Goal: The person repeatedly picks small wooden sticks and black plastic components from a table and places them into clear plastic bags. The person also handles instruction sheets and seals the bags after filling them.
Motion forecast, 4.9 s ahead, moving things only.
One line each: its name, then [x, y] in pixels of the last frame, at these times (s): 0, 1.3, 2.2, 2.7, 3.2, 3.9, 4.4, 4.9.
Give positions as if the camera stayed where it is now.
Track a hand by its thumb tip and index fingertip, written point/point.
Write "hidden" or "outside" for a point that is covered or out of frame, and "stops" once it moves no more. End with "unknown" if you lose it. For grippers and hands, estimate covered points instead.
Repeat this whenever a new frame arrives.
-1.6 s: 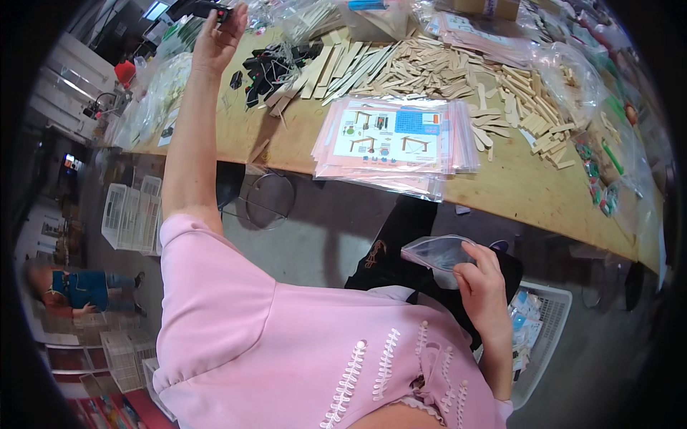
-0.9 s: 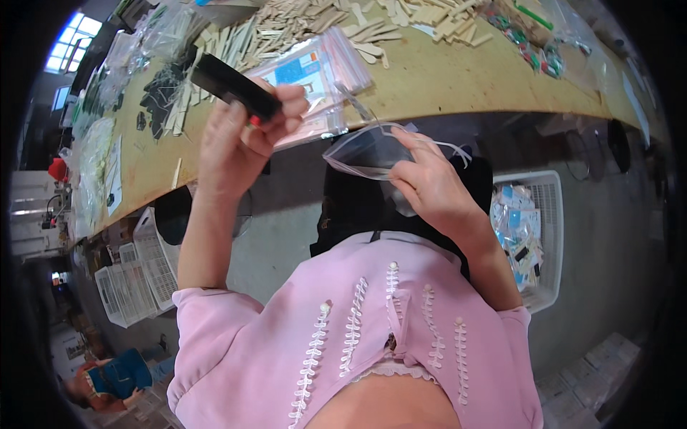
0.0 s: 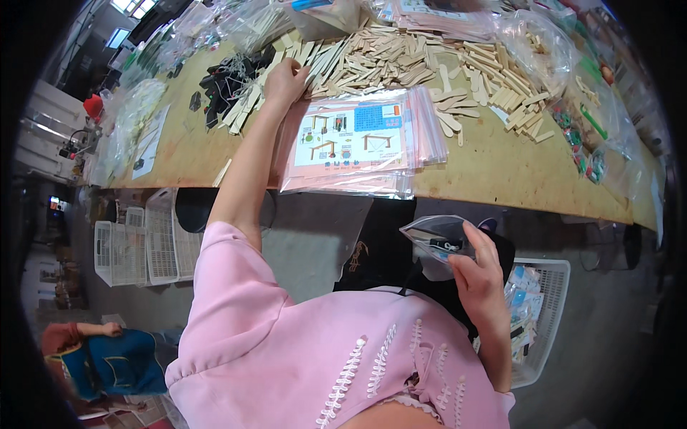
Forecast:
clear zip bag with instruction sheet: [436, 238] [439, 248] [450, 231] [458, 246] [465, 249] [476, 236] [494, 226] [509, 230]
bunch of long thin sticks: [316, 65] [334, 61] [450, 236] [459, 251] [466, 254] [477, 243] [498, 233] [514, 234]
bunch of flat wooden spoon sticks: hidden hidden [469, 109] [451, 104] [452, 92] [462, 92] [510, 239] [523, 243]
left hand: [306, 69]/[297, 70] [337, 75]/[331, 74] [457, 121]/[455, 111] [449, 104]/[437, 90] [453, 103]/[448, 99] [466, 93]/[468, 98] [523, 172]/[519, 158] [504, 133]/[504, 124]
right hand: [455, 264]/[454, 258] [457, 270]/[458, 268] [464, 260]/[466, 253] [469, 274]/[472, 271] [475, 276]/[476, 273] [486, 263]/[490, 257] [501, 255]/[504, 253] [511, 258]/[516, 253]

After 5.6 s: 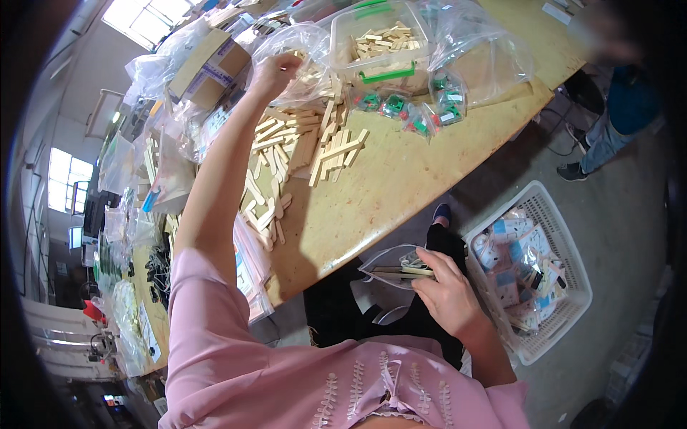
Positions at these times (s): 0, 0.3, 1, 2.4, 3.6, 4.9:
clear zip bag with instruction sheet: [395, 270] [403, 265] hidden [423, 247] [377, 290] [381, 318]
bunch of short wooden blocks: [294, 64] [298, 58] [340, 17] [431, 204] hidden hidden
left hand: [297, 70]/[300, 64] [312, 80]/[310, 82] [341, 21]/[333, 15] [429, 215]/[431, 206] [350, 291]/[354, 272] [351, 329]/[342, 331]

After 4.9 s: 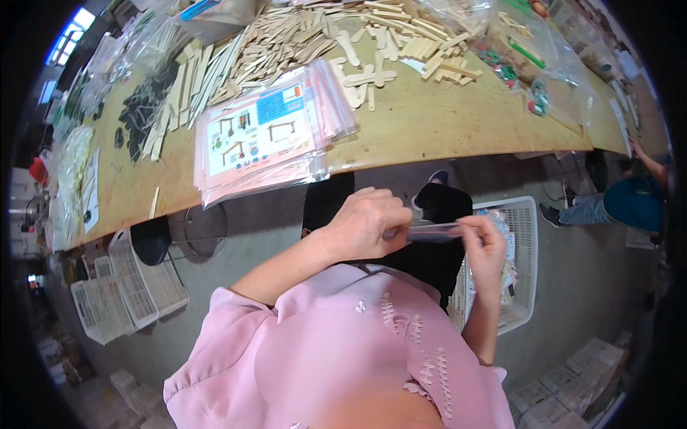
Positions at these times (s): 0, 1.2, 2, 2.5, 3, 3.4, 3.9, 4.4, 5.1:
clear zip bag with instruction sheet: [260, 131] [257, 126] [388, 203] [399, 203] [364, 222] [350, 223] [350, 214] [343, 199] [370, 215]
long flat wooden stick: hidden hidden hidden hidden hidden [202, 68] [191, 69] [308, 187] hidden
left hand: [397, 234]/[393, 232] [287, 138]/[280, 142] [384, 235]/[385, 226] [368, 196]/[369, 193] [319, 187]/[319, 181] [204, 78]/[197, 80] [195, 81]/[189, 84] [283, 198]/[281, 187] [140, 153]/[134, 159]
right hand: [461, 225]/[458, 224] [457, 221]/[451, 224] [388, 222]/[386, 233] [388, 238]/[393, 230] [400, 232]/[397, 226] [391, 232]/[386, 225] [381, 222]/[379, 215] [383, 215]/[384, 211] [410, 225]/[407, 220]

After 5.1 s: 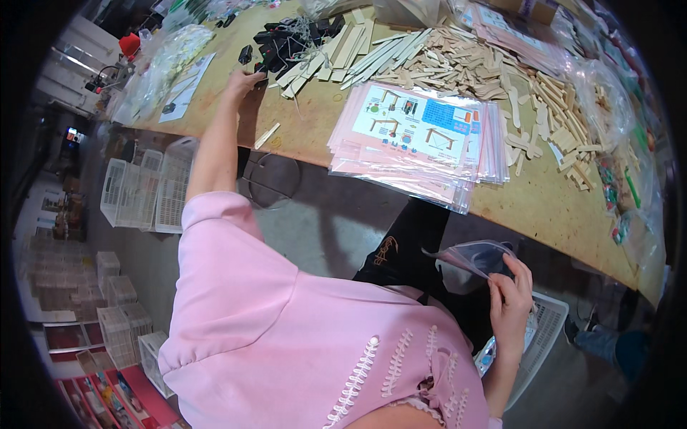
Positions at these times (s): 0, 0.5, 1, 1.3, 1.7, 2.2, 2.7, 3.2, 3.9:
clear zip bag with instruction sheet: [472, 260] [465, 260] [472, 263] [471, 248] [478, 237] [476, 243] [476, 261] [474, 253] [475, 251]
black plastic component with red and green buttons: [261, 71] [248, 60] outside outside [462, 139] [458, 239] [484, 267] [491, 260] [484, 264]
left hand: [265, 77]/[255, 80] [245, 61]/[250, 66] outside outside [439, 160]/[472, 123] [445, 247]/[462, 233] [458, 157]/[462, 149] [360, 60]/[354, 56] [345, 55]/[339, 51]
right hand: [494, 284]/[495, 279] [490, 280]/[493, 276] [491, 285]/[494, 282] [486, 275]/[489, 271] [487, 269]/[490, 266] [477, 275]/[482, 270] [489, 284]/[492, 281] [490, 276]/[494, 273] [488, 273]/[492, 271]

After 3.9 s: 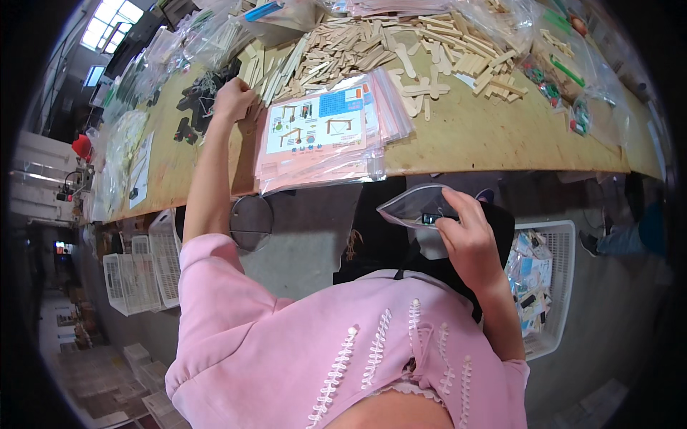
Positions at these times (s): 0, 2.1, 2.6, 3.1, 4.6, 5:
clear zip bag with instruction sheet: [419, 210] [435, 200] [455, 211] [455, 197] [502, 202] [513, 205]
bunch of long thin sticks: [255, 84] [441, 209] [459, 222] [463, 208] [507, 198] [522, 203]
bunch of flat wooden spoon sticks: [424, 91] [424, 91] [422, 81] [460, 182] [511, 216] [521, 221]
left hand: [250, 92]/[246, 90] [438, 127]/[434, 117] [414, 88]/[404, 85] [440, 166]/[442, 165] [479, 7]/[478, 4] [480, 3]/[473, 1]
right hand: [443, 226]/[445, 222] [455, 227]/[459, 220] [472, 237]/[475, 232] [475, 226]/[477, 221] [510, 228]/[511, 224] [519, 234]/[523, 230]

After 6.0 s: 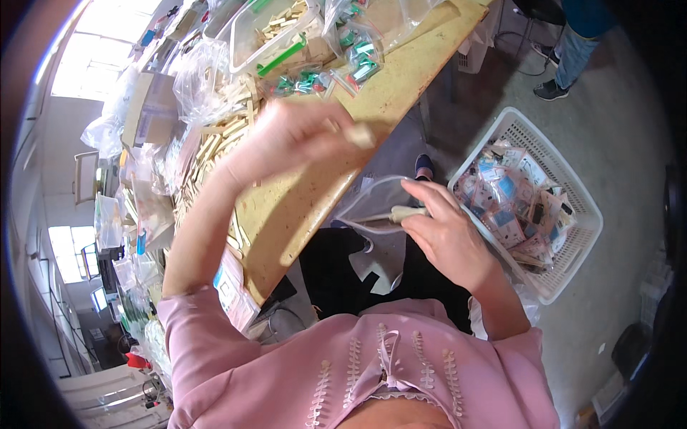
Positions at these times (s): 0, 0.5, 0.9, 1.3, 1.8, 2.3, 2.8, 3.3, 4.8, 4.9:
clear zip bag with instruction sheet: [376, 209] [380, 220] [376, 235] [351, 266] [327, 306] [349, 292] [399, 278] [519, 249] hidden hidden
bunch of flat wooden spoon sticks: [406, 213] [401, 237] hidden hidden hidden hidden hidden hidden hidden hidden
small packet of green parts: [363, 71] [359, 62] [381, 217] [350, 277] hidden hidden hidden hidden hidden hidden
left hand: [344, 140]/[342, 127] [370, 80]/[354, 64] [368, 222]/[371, 192] [306, 281]/[311, 275] [265, 330]/[281, 321] [323, 297]/[316, 299] [349, 307]/[343, 310] [365, 285]/[354, 286] [233, 283]/[236, 287] [225, 288]/[228, 293]
right hand: [410, 227]/[415, 225] [408, 243]/[412, 238] [403, 255]/[402, 250] [359, 289]/[354, 284] [339, 301]/[333, 291] [329, 297]/[324, 295] [416, 262]/[413, 261] [562, 226]/[565, 212] [343, 298]/[337, 296] [339, 299]/[333, 298]

